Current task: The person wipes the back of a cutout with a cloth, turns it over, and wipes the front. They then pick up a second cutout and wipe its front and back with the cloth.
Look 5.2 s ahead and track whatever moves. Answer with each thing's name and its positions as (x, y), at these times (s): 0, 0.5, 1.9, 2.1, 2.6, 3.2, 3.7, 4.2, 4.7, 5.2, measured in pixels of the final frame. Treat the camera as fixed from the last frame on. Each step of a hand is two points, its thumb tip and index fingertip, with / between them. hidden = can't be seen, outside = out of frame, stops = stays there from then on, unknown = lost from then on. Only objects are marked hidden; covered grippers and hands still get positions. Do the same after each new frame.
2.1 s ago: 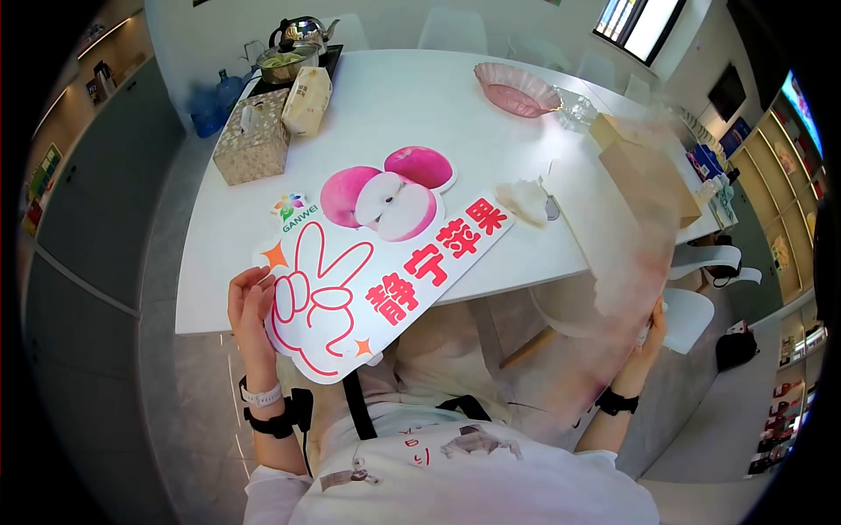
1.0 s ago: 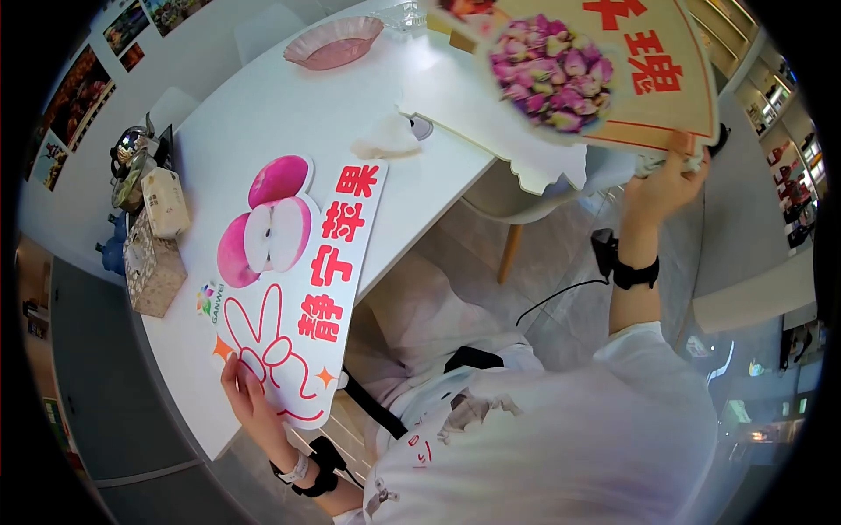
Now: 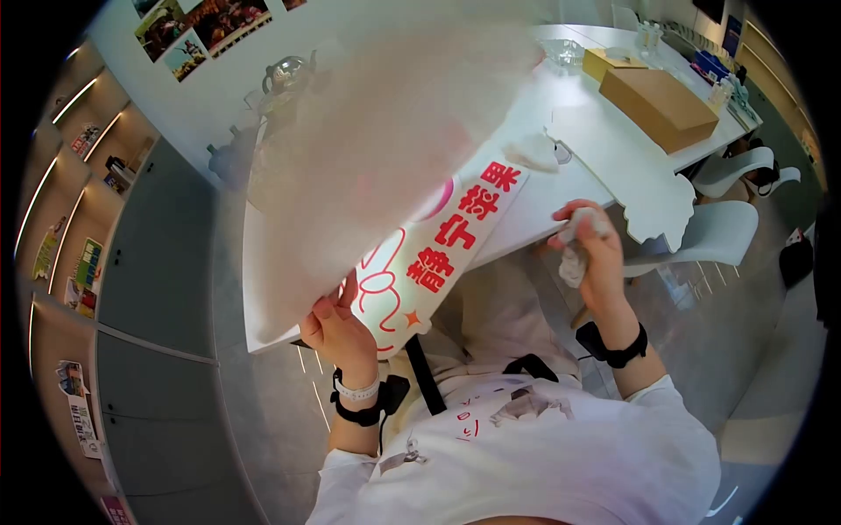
apple and peace-sign cutout: (427, 243) (427, 243) (394, 248) (394, 247) (398, 242) (388, 242) (388, 238) (381, 241) (382, 237) (372, 232)
fan-shaped rose cutout: (374, 157) (457, 153) (605, 169) stops
grayish-white wiping cloth: (576, 247) (589, 261) (412, 272) (387, 314) (469, 208) (436, 242) (420, 265) (422, 252) (418, 261) (353, 287)
left hand: (309, 300)/(311, 272) (356, 282)/(380, 261) (361, 321)/(386, 323) (366, 316)/(387, 317) (372, 326)/(375, 328) (388, 318)/(352, 294) (388, 305)/(354, 281) (386, 312)/(342, 285) (371, 319)/(343, 290) (380, 316)/(341, 309)
right hand: (588, 213)/(568, 201) (583, 219)/(576, 222) (426, 284)/(412, 266) (395, 337)/(380, 329) (470, 219)/(470, 209) (449, 263)/(429, 261) (438, 285)/(410, 281) (442, 263)/(419, 260) (437, 270)/(410, 270) (374, 309)/(347, 314)

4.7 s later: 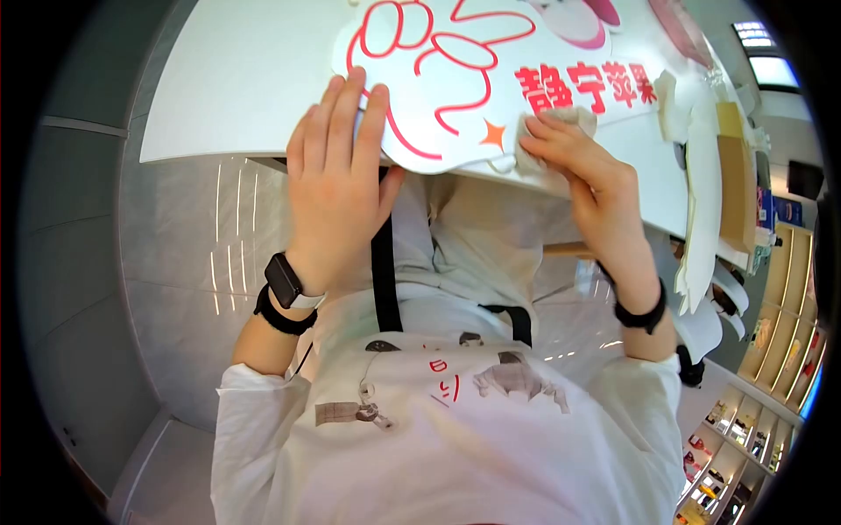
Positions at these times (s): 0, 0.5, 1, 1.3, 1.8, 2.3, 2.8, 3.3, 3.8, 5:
apple and peace-sign cutout: (513, 52) (500, 26) (483, 18) (503, 17) (502, 24) (492, 28) (501, 30) (515, 29) (510, 32) (520, 18)
grayish-white wiping cloth: (552, 136) (408, 95) (370, 133) (339, 44) (334, 73) (345, 113) (347, 110) (362, 80) (362, 114) outside
left hand: (387, 163)/(383, 90) (422, 175)/(362, 127) (391, 164)/(408, 170) (402, 164)/(415, 162) (400, 171)/(418, 163) (394, 175)/(411, 162) (411, 167)/(415, 162) (420, 158)/(413, 162) (428, 159)/(418, 158) (431, 151)/(436, 160)
right hand: (564, 170)/(532, 141) (426, 160)/(367, 141) (407, 131)/(373, 119) (354, 42)/(359, 34) (344, 63)/(355, 55) (369, 115)/(368, 110) (374, 96)/(377, 85) (379, 72)/(392, 58) (389, 109)/(386, 100) outside

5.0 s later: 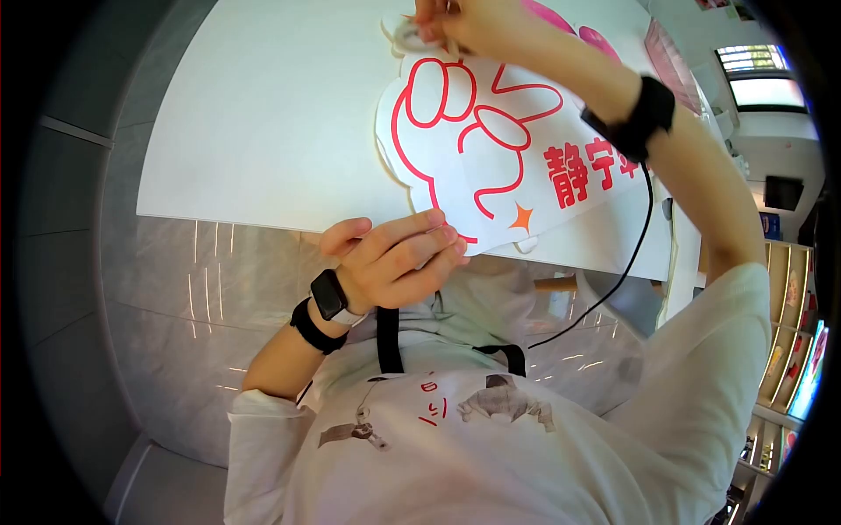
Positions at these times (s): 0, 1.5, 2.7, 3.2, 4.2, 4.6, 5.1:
apple and peace-sign cutout: (541, 115) (546, 141) (564, 116) (552, 131) (560, 140) (560, 133) (566, 103)
grayish-white wiping cloth: (415, 35) (463, 270) (473, 180) (421, 18) (528, 232) (535, 229) (496, 135)
left hand: (446, 241)/(454, 256) (432, 242)/(410, 189) (463, 260)/(444, 203) (463, 255)/(442, 201) (461, 260)/(431, 212) (463, 259)/(436, 217) (447, 254)/(438, 222)
right hand: (417, 30)/(420, 25) (491, 245)/(477, 246) (499, 170)/(489, 171) (421, 23)/(429, 10) (536, 257)/(546, 243) (548, 233)/(543, 222) (504, 143)/(509, 137)

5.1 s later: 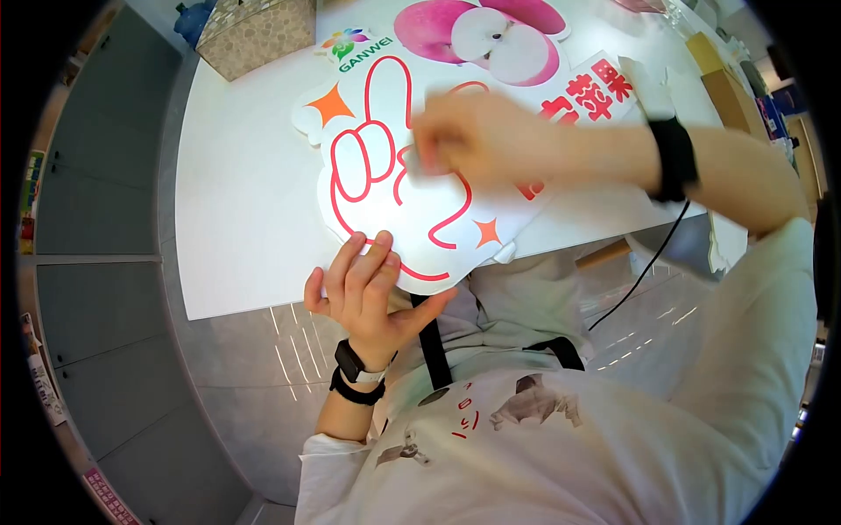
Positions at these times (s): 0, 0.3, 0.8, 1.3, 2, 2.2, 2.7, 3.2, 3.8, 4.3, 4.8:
apple and peace-sign cutout: (480, 89) (472, 120) (471, 121) (482, 109) (486, 106) (484, 103) (491, 103) (497, 106) (502, 110) (506, 111) (384, 161)
grayish-white wiping cloth: (420, 160) (441, 49) (426, 74) (450, 191) (544, 67) (498, 113) (448, 219) (518, 139) (471, 239) (624, 93) (684, 195)
left hand: (433, 280)/(398, 261) (443, 280)/(396, 258) (449, 283)/(397, 259) (450, 283)/(398, 260) (445, 277)/(391, 254) (442, 279)/(392, 258) (443, 277)/(391, 257) (445, 278)/(391, 255) (442, 274)/(393, 252) (432, 275)/(398, 260) (266, 335)/(232, 306)
right hand: (431, 164)/(436, 155) (442, 55)/(450, 52) (431, 79)/(435, 72) (479, 187)/(468, 188) (539, 64)/(550, 64) (497, 115)/(519, 110) (472, 228)/(462, 214) (527, 143)/(533, 134) (485, 260)/(482, 251) (622, 95)/(627, 94) (703, 189)/(690, 148)

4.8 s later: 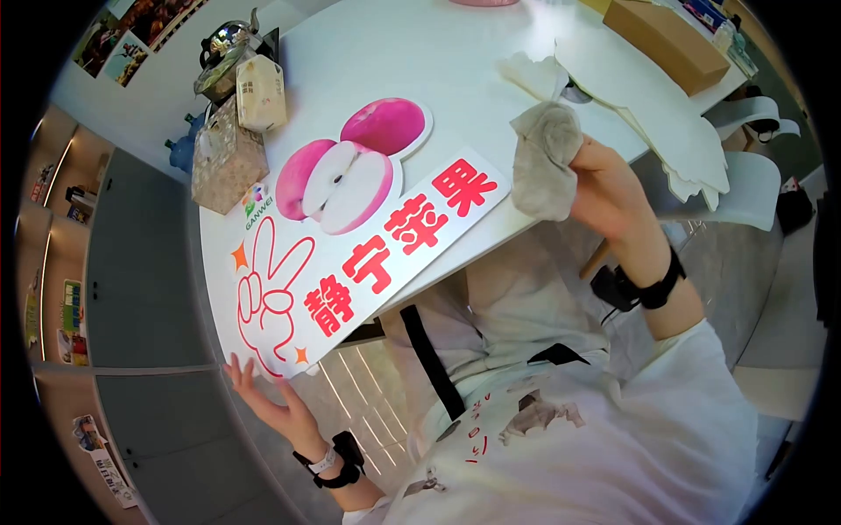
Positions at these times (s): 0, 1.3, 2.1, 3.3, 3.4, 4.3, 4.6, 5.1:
apple and peace-sign cutout: (326, 247) (348, 248) (348, 248) (323, 251) (319, 242) (324, 250) (325, 257) (329, 261)
grayish-white wiping cloth: (544, 160) (464, 304) (509, 292) (360, 236) (341, 264) (455, 186) (443, 210) (409, 224)
left hand: (276, 379)/(251, 362) (444, 312)/(435, 293) (461, 361)/(471, 329) (308, 315)/(283, 303) (306, 315)/(281, 303) (321, 304)/(286, 289) (401, 266)/(344, 237) (403, 267)/(347, 236)
right hand: (562, 142)/(526, 116) (496, 313)/(493, 287) (522, 257)/(529, 246) (353, 324)/(344, 273) (340, 336)/(319, 293) (442, 223)/(433, 191) (448, 248)/(429, 229) (421, 251)/(394, 242)

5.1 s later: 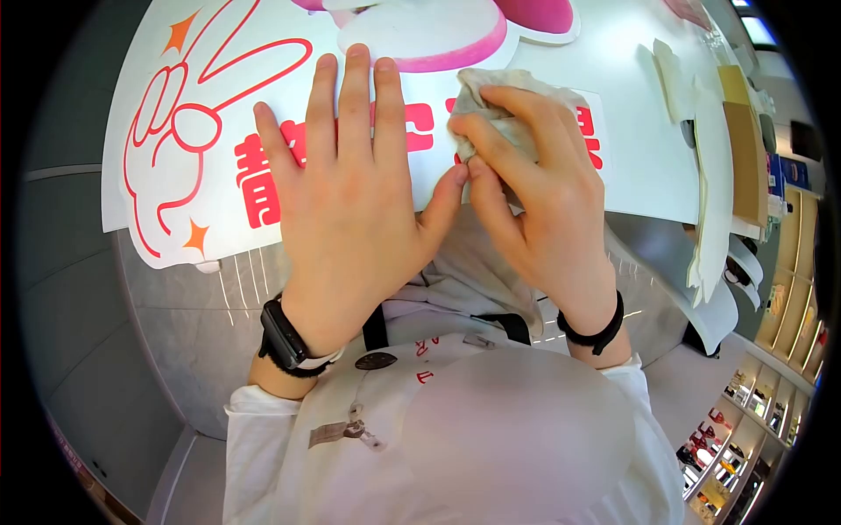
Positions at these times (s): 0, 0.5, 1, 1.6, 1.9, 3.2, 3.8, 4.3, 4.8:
apple and peace-sign cutout: (322, 85) (311, 84) (321, 83) (317, 84) (319, 85) (324, 85) (338, 73) stops
grayish-white wiping cloth: (510, 118) (518, 121) (536, 106) (556, 101) (559, 99) (616, 162) (621, 144) (624, 138) (620, 126)
right hand: (494, 165)/(467, 125) (497, 169)/(483, 138) (511, 141)/(501, 100) (541, 142)/(535, 110) (540, 142)/(537, 109) (591, 197)/(592, 163) (603, 173)/(601, 142) (607, 158)/(599, 127) (601, 147)/(600, 111)

